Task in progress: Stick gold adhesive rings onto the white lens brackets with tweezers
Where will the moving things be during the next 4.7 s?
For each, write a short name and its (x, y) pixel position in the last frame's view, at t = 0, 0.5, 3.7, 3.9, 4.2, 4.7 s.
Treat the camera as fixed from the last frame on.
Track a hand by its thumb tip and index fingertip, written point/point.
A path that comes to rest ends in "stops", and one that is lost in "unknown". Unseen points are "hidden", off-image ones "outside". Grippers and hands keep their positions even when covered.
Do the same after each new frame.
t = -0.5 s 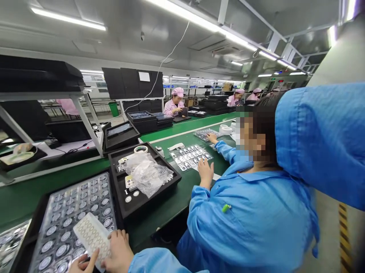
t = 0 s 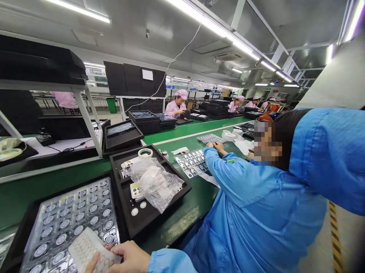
white strip of gold adhesive rings: (91, 254) (111, 216) (80, 255) stops
right hand: outside/(110, 272) (138, 261)/(141, 256) unknown

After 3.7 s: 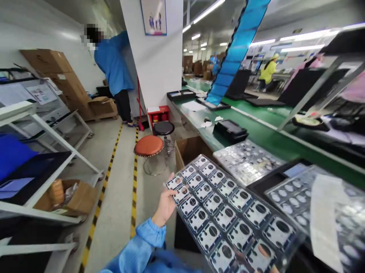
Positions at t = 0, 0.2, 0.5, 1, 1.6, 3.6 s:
clear plastic tray of lens brackets: (227, 216) (174, 199) (128, 197) (147, 192) (138, 151) (191, 109)
white lens bracket: (175, 184) (138, 179) (93, 194) (113, 187) (116, 148) (183, 105)
white lens bracket: (181, 195) (144, 188) (101, 201) (120, 193) (121, 151) (184, 107)
white lens bracket: (189, 206) (151, 197) (108, 208) (128, 200) (126, 154) (186, 109)
white lens bracket: (198, 220) (158, 206) (117, 216) (136, 208) (130, 157) (187, 111)
white lens bracket: (209, 237) (165, 217) (126, 223) (144, 215) (135, 159) (189, 113)
white lens bracket: (222, 258) (174, 230) (135, 231) (153, 223) (140, 161) (191, 115)
white lens bracket: hidden (184, 245) (145, 240) (162, 231) (145, 163) (192, 117)
white lens bracket: (261, 256) (200, 221) (157, 215) (174, 209) (152, 155) (198, 114)
white lens bracket: (241, 234) (189, 210) (148, 208) (164, 202) (148, 153) (196, 113)
left hand: (177, 190)/(172, 171) (142, 188)/(140, 173) (95, 210)/(82, 194) (115, 196)/(110, 182) (118, 154)/(114, 150) (183, 104)/(182, 103)

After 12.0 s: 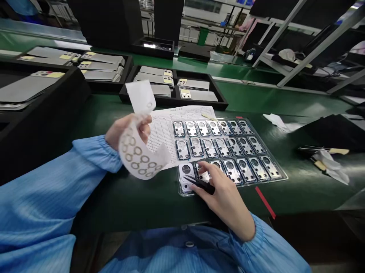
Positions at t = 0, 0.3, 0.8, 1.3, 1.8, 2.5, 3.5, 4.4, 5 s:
white strip of gold adhesive rings: (140, 144) (152, 147) (157, 148) stops
black tweezers: (200, 184) (200, 175) (219, 161) (218, 167) (217, 167) (214, 166) (233, 164) (249, 161) (259, 162)
white lens bracket: (217, 170) hidden hidden hidden (217, 174) (216, 172) (219, 176) (214, 178) (214, 178)
left hand: (140, 119)/(142, 120) (149, 127)/(160, 125) (150, 130)/(161, 124) (151, 131)/(161, 123) stops
right hand: (194, 183)/(197, 166) (192, 181)/(196, 163) (206, 166)/(206, 159) (212, 167)/(210, 165) (210, 171)/(211, 160) (213, 172)/(217, 161) (225, 167)/(227, 161) (243, 164)/(239, 160) (244, 164)/(243, 163)

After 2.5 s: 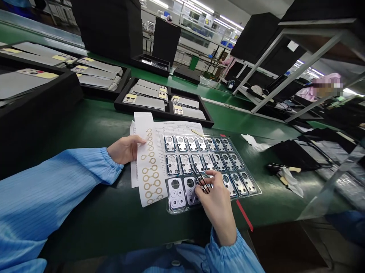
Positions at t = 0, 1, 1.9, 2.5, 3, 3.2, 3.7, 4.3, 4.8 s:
black tweezers: (201, 180) (218, 179) (231, 176) (239, 177) (230, 177) (246, 177) (251, 179) (247, 176) (255, 180)
right hand: (201, 186)/(205, 175) (211, 181)/(213, 176) (226, 179)/(223, 175) (227, 179)/(226, 178) (224, 180)/(223, 175) (232, 178)/(230, 177) (237, 178)/(237, 180) (237, 179)/(236, 178) (244, 179)/(243, 180)

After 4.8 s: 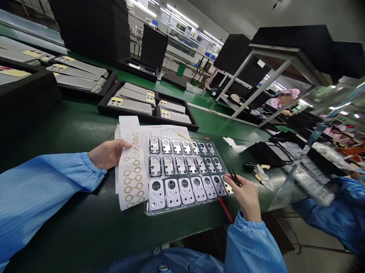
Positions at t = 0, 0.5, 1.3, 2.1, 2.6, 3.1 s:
black tweezers: (234, 177) (228, 175) (237, 173) (225, 161) (218, 154) (211, 156)

